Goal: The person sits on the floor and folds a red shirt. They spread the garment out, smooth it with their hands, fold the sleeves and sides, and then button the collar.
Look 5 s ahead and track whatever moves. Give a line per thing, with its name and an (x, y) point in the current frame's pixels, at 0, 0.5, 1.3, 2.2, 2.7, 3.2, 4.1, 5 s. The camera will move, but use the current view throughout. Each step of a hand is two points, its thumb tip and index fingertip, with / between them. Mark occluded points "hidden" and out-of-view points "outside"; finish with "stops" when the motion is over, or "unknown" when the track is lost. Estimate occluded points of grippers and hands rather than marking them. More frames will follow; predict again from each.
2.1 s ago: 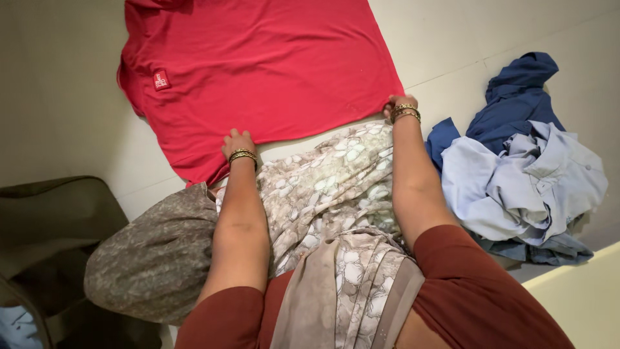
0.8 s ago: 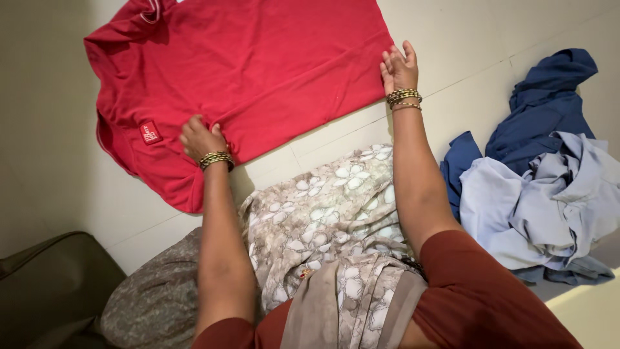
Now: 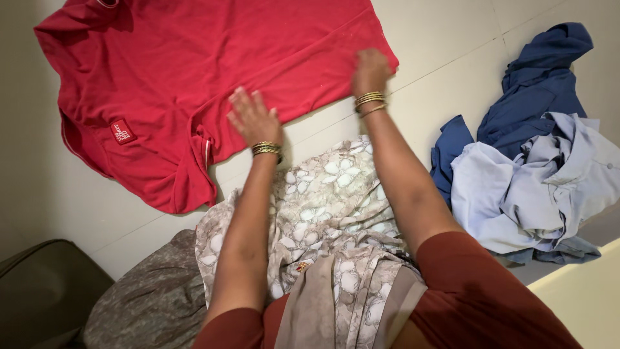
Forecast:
red polo shirt: (213, 82) (204, 87) (245, 88) (262, 82) (249, 97) (245, 92) (244, 90) (251, 88)
left hand: (274, 111)/(253, 93) (289, 107)/(262, 87) (283, 138)/(261, 114) (197, 197)/(169, 182) (175, 171)/(174, 167) (146, 144)/(109, 137) (140, 154)/(137, 159) (163, 129)/(155, 136)
right hand: (362, 62)/(358, 56) (349, 62)/(367, 42) (303, 101)/(307, 72) (338, 111)/(337, 87) (269, 153)/(255, 125) (166, 112)/(171, 105) (173, 94)/(164, 94) (219, 115)/(219, 110)

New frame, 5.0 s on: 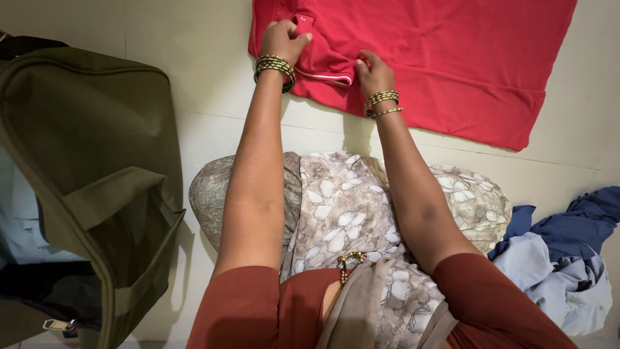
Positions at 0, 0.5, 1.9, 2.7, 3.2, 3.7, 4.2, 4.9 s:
red polo shirt: (412, 58) (417, 57) (408, 62) (400, 62) (391, 52) (377, 42) (378, 49) (373, 51)
left hand: (309, 35)/(294, 36) (302, 24)/(289, 5) (255, 73)/(246, 64) (319, 88)/(313, 80) (286, 61)/(283, 59) (324, 73)/(312, 53) (315, 106)/(308, 68) (310, 97)/(295, 76)
right hand: (359, 59)/(361, 55) (370, 57)/(377, 55) (462, 124)/(472, 122) (326, 110)/(326, 103) (352, 93)/(353, 79) (384, 86)/(384, 74) (380, 108)/(381, 91) (428, 109)/(436, 94)

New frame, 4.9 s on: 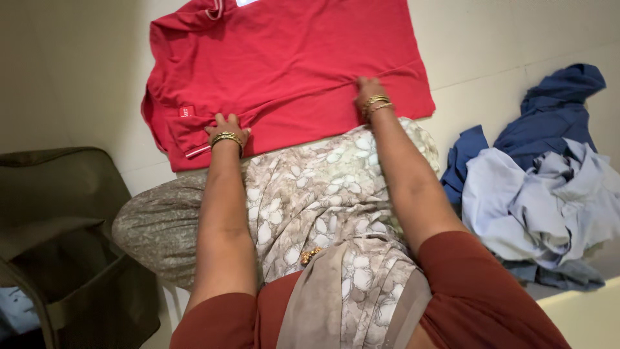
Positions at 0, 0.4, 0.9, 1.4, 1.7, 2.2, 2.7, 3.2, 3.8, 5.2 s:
red polo shirt: (286, 73) (298, 68) (305, 63) (307, 62) (307, 58) (293, 57) (289, 57) (280, 59) (282, 71) (287, 63)
left hand: (250, 130)/(232, 118) (250, 93)/(236, 76) (188, 36)/(191, 35) (167, 37)/(141, 6) (164, 49)/(155, 40) (212, 41)/(207, 19) (227, 28)/(215, 5) (270, 29)/outside (314, 48)/(306, 17) (310, 3)/outside
right hand: (359, 99)/(360, 84) (331, 88)/(331, 76) (328, 94)/(327, 75) (333, 95)/(332, 76) (336, 91)/(336, 72) (244, 67)/(230, 56) (258, 24)/outside (299, 21)/(291, 2) (338, 64)/(340, 41) outside

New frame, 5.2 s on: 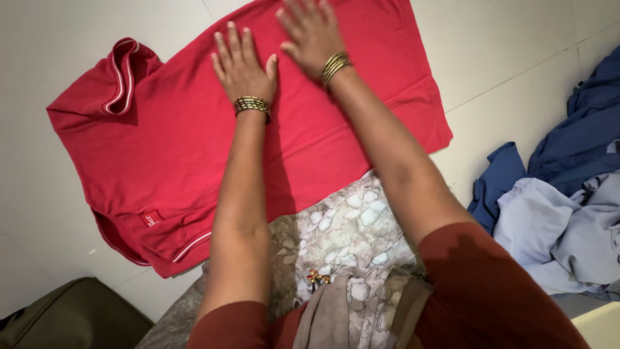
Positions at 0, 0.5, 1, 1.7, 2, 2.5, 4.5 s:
red polo shirt: (266, 131) (270, 132) (269, 133) (257, 130) (259, 130) (258, 126) (279, 152)
left hand: (272, 58)/(243, 31) (292, 48)/(269, 14) (295, 53)/(274, 22) (341, 103)/(330, 71) (324, 91)/(310, 65) (298, 78)/(278, 49) (140, 179)/(144, 173)
right hand: (284, 42)/(282, 10) (301, 14)/(315, 2) (363, 12)/(370, 5) (351, 103)/(349, 72) (383, 63)/(402, 32) (359, 49)/(370, 14) unknown

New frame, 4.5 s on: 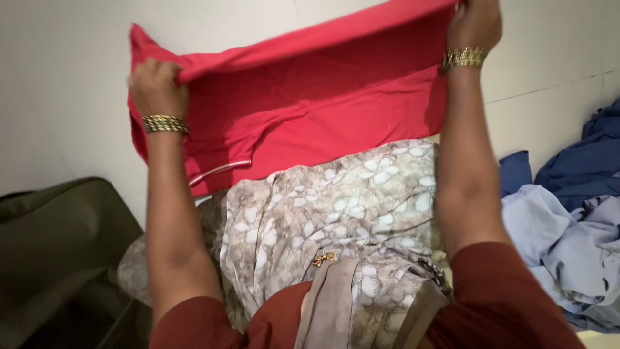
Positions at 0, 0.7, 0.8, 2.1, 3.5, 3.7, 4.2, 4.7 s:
red polo shirt: (305, 92) (296, 107) (297, 106) (278, 103) (286, 98) (285, 97) (291, 95) (280, 94)
left hand: (172, 82)/(177, 76) (243, 122)/(235, 116) (240, 111)/(235, 109) (286, 75)/(272, 45) (332, 67)/(313, 37) (330, 59)/(320, 29) (340, 61)/(329, 27) (341, 73)/(333, 44)

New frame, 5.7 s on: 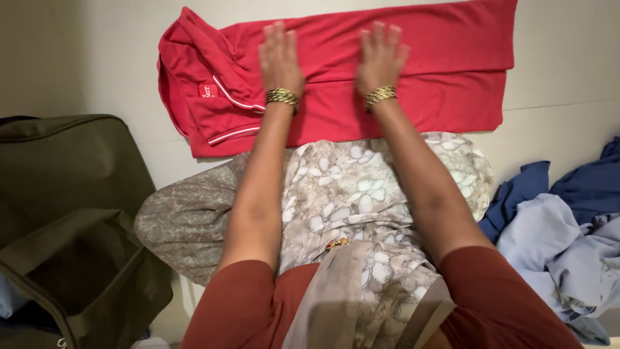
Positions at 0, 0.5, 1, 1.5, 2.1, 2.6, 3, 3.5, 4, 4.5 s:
red polo shirt: (334, 78) (342, 77) (332, 76) (321, 73) (313, 77) (346, 76) (351, 69) (354, 61) (353, 63) (350, 66)
left hand: (291, 62)/(285, 32) (268, 47)/(236, 21) (327, 57)/(313, 21) (349, 40)/(339, 3) (360, 47)/(349, 9) (272, 59)/(248, 28) (212, 35)/(191, 29) (216, 23)/(211, 33) (227, 66)/(207, 58) (216, 46)/(206, 27)
right hand: (361, 60)/(361, 34) (340, 54)/(350, 22) (345, 44)/(356, 11) (383, 35)/(392, 4) (460, 23)/(488, 12) (394, 68)/(413, 41) (365, 80)/(385, 51) (376, 66)/(398, 41) stops

